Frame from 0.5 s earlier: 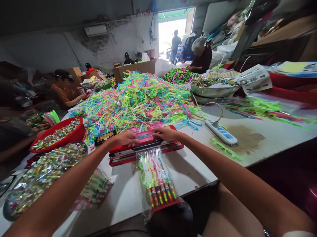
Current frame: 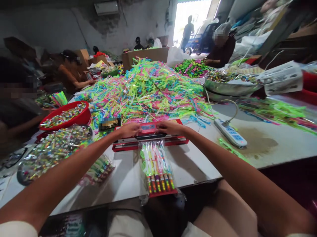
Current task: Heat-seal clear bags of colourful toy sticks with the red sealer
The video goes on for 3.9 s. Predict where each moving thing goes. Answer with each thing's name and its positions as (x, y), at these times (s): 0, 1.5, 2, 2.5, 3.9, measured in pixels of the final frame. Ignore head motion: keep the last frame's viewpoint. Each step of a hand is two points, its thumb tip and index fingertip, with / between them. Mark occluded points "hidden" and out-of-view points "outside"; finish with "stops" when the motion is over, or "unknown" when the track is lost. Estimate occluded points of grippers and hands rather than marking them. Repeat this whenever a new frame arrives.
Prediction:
red heat sealer: (150, 134) hidden (151, 132) (163, 131) (163, 131)
clear bag of colourful toy sticks: (157, 168) (157, 168) (157, 168) (157, 168) outside
right hand: (155, 131)/(160, 133) (149, 124)/(150, 126) unknown

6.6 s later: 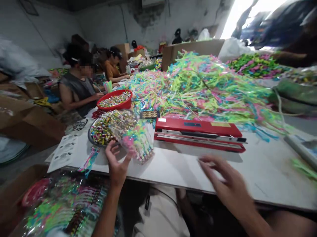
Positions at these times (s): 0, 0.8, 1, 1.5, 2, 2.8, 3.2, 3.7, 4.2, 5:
clear bag of colourful toy sticks: (138, 142) (139, 141) (149, 148) (229, 201) (205, 180) (198, 176) (197, 175) (198, 168) (199, 168) (199, 166)
left hand: (130, 149)/(115, 141) (114, 137)/(117, 137) (123, 144)/(123, 144) (186, 146)/(184, 150) (183, 135)/(180, 140) (176, 136)/(174, 143) (177, 143)/(175, 150) (177, 135)/(176, 140) (176, 135)/(176, 139) (180, 124)/(177, 127)

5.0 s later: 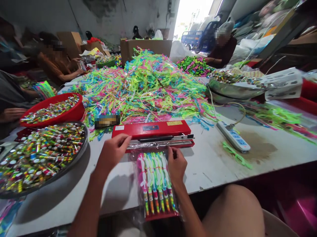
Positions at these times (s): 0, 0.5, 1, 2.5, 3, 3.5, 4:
left hand: (132, 138)/(132, 142) (134, 128)/(131, 127) (130, 120)/(126, 121) (130, 139)/(125, 139) (130, 138)/(128, 137) (131, 138)/(129, 138) (136, 139)/(128, 140)
right hand: (170, 148)/(168, 149) (170, 147)/(168, 149) (166, 137)/(164, 138) (160, 137)/(155, 137) (161, 136)/(159, 136) (159, 136)/(160, 137) (159, 134)/(161, 136)

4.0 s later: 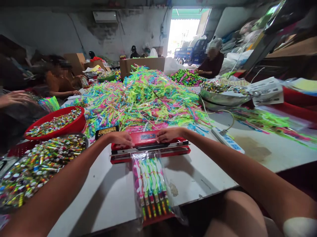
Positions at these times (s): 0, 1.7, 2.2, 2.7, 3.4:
clear bag of colourful toy sticks: (152, 186) (152, 186) (152, 186) (152, 186) outside
left hand: (135, 147)/(128, 148) (140, 159)/(138, 149) (139, 155)/(135, 145) (125, 174)/(126, 184) outside/(126, 220)
right hand: (157, 142)/(159, 144) (183, 120)/(189, 128) unknown

